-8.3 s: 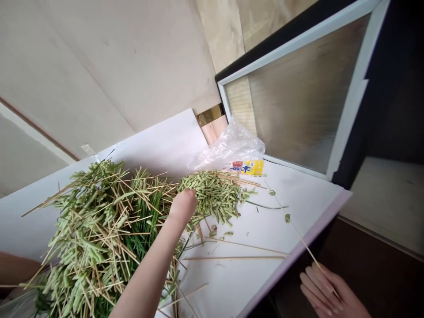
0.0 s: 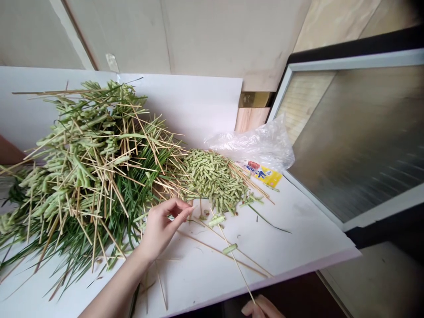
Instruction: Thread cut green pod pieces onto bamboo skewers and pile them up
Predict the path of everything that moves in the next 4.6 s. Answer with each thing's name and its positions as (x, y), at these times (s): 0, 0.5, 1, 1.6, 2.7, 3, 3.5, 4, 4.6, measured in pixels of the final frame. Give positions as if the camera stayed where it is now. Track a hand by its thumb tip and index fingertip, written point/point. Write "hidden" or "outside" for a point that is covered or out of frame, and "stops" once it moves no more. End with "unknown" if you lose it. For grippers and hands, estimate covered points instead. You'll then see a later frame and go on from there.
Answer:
bamboo skewer with green pod pieces: hidden hidden hidden (96, 56) (126, 89) (125, 98) (71, 90) (49, 74) (32, 59)
left hand: (193, 209)/(189, 214) (212, 237)/(205, 236) (148, 215)/(173, 216) (39, 212)/(69, 206) (74, 216)/(97, 216) (79, 219)/(97, 215) (2, 221)/(26, 244) (35, 222)/(56, 235) (86, 198)/(106, 208)

